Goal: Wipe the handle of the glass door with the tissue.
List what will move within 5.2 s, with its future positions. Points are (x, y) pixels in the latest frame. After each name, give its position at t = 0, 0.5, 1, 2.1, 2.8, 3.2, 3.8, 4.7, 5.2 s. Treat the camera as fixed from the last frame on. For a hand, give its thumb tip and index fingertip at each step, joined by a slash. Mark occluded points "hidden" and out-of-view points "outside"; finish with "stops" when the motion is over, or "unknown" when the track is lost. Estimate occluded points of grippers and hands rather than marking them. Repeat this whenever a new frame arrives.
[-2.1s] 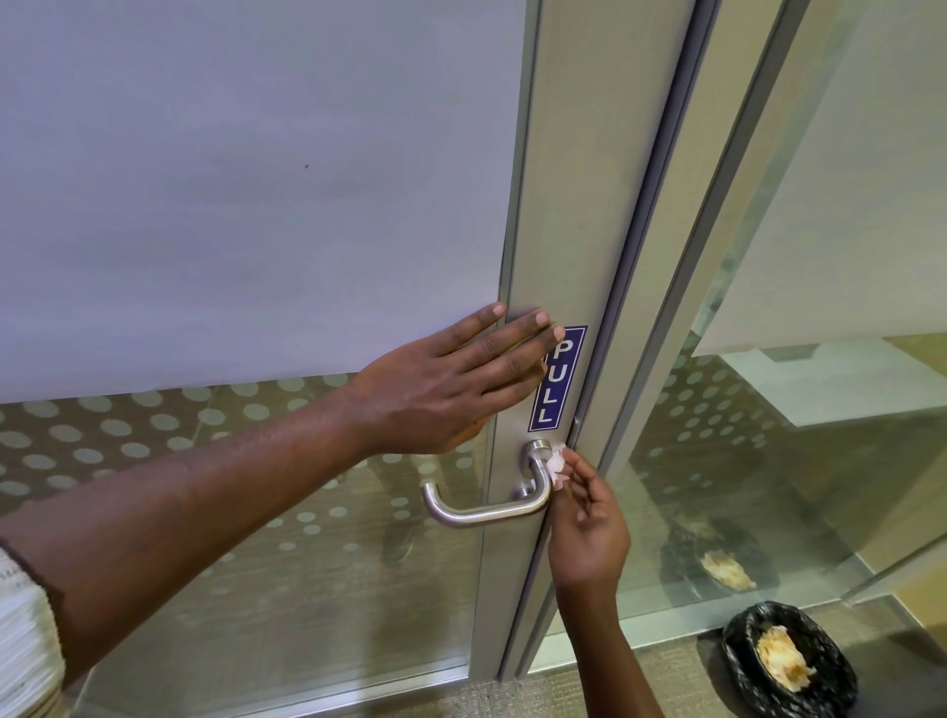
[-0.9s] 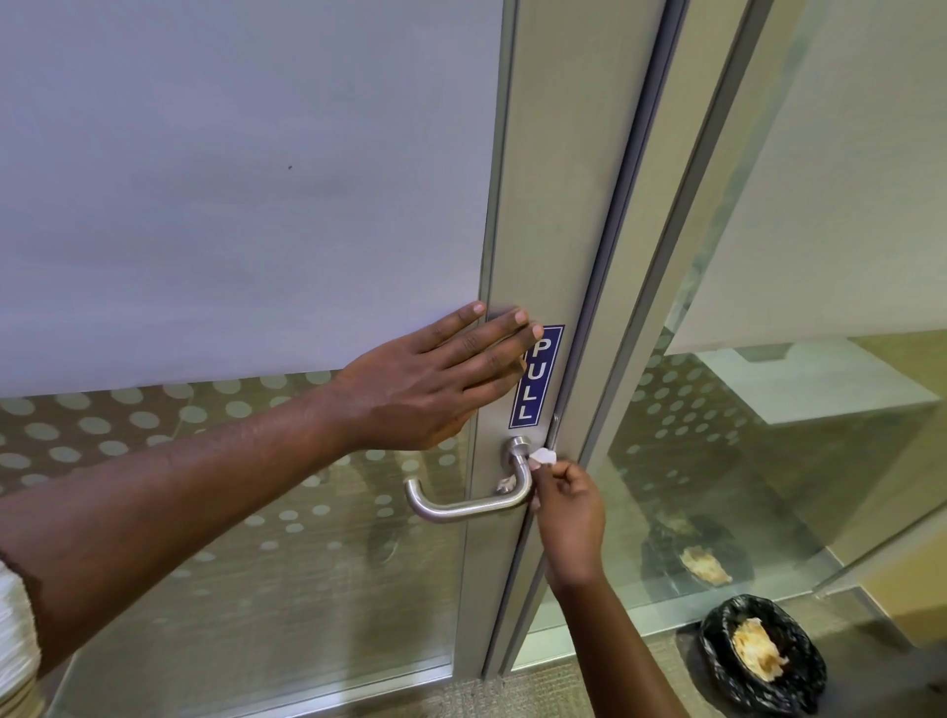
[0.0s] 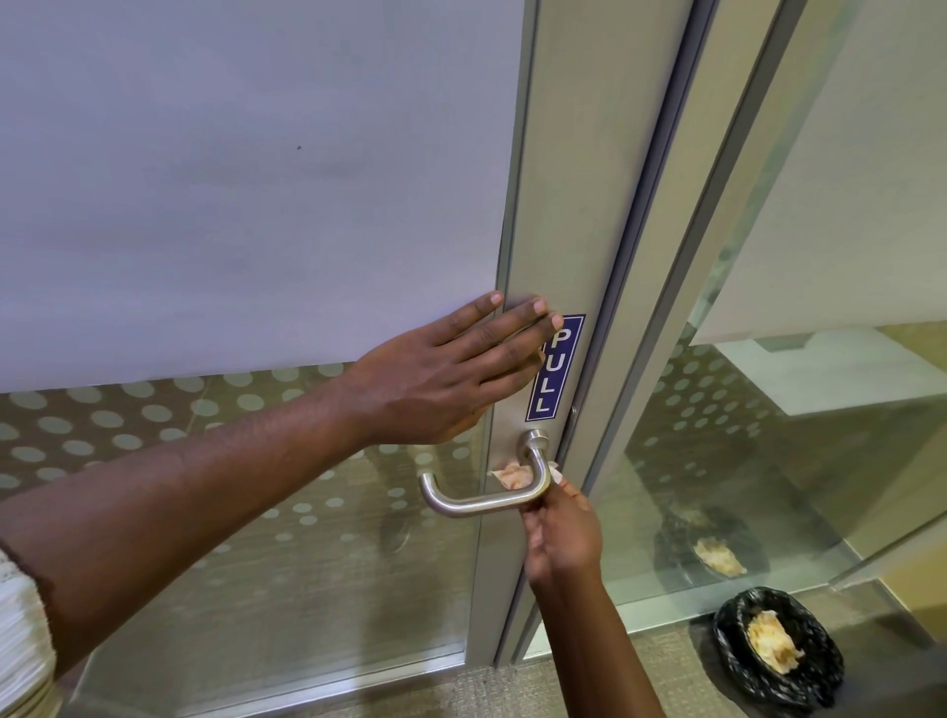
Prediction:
stained crumpled white tissue: (516, 475) (535, 454) (468, 487) (422, 499) (534, 482) (533, 473) (454, 497) (457, 499) (436, 511)
right hand: (536, 474)/(535, 467) (539, 457)/(530, 450) (481, 497)/(469, 475) (453, 528)/(432, 475) (556, 477)/(539, 459) (544, 469)/(530, 469) (468, 497)/(459, 500) (477, 487)/(466, 478) (447, 499)/(438, 497)

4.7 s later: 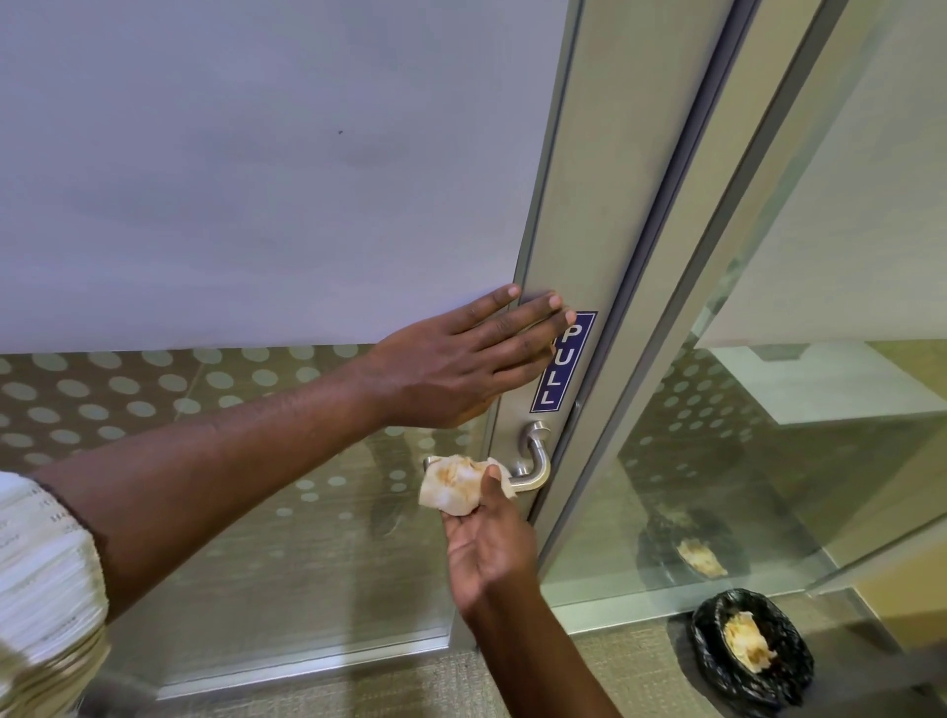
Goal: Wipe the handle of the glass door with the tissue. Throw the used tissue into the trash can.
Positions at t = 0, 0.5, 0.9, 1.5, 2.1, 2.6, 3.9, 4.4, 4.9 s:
stained crumpled white tissue: (459, 484) (439, 493) (509, 484) (538, 433) (516, 449) (554, 448) (685, 496) (852, 537) outside
left hand: (504, 365)/(550, 323) (503, 366)/(549, 323) (504, 367)/(552, 323) (505, 366)/(553, 326) (509, 368)/(554, 324) (505, 368)/(553, 326) (606, 465)/(646, 407) (756, 518)/(769, 453) (854, 545)/(870, 489)
right hand: (479, 473)/(468, 464) (451, 483)/(441, 481) (522, 460)/(511, 473) (554, 408)/(560, 406) (528, 453)/(535, 422) (562, 458)/(546, 441) (706, 498)/(700, 479) (875, 537)/(867, 516) outside

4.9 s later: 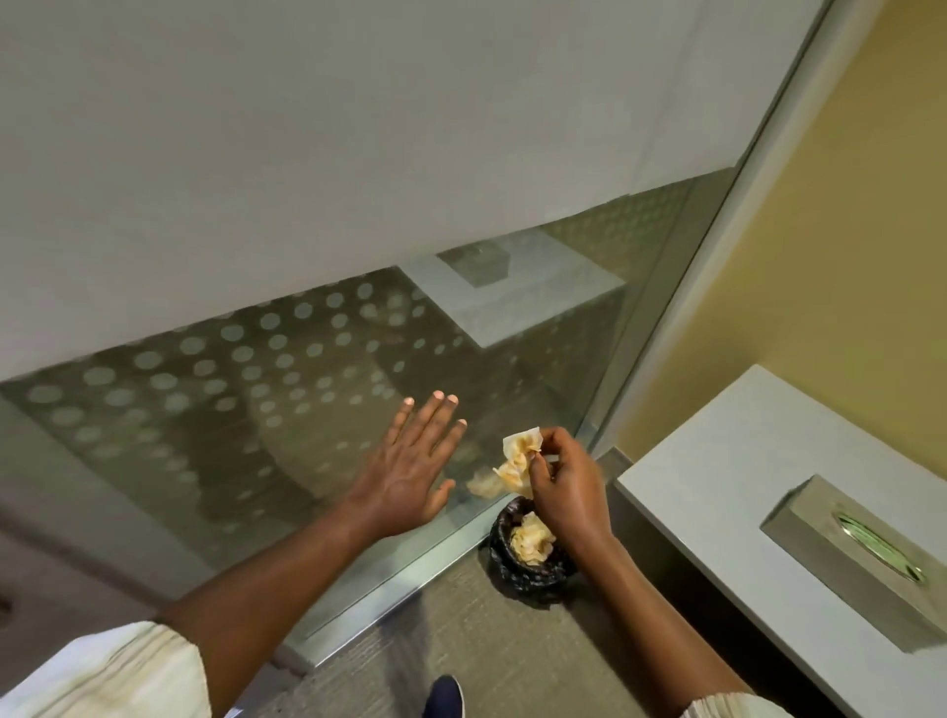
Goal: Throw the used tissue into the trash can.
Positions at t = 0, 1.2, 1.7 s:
stained crumpled white tissue: (519, 460) (551, 501) (538, 520)
left hand: (448, 482)/(453, 419) (520, 524)/(519, 491) (516, 543)/(515, 512)
right hand: (533, 454)/(529, 443) (557, 504)/(560, 504) (548, 527)/(558, 518)

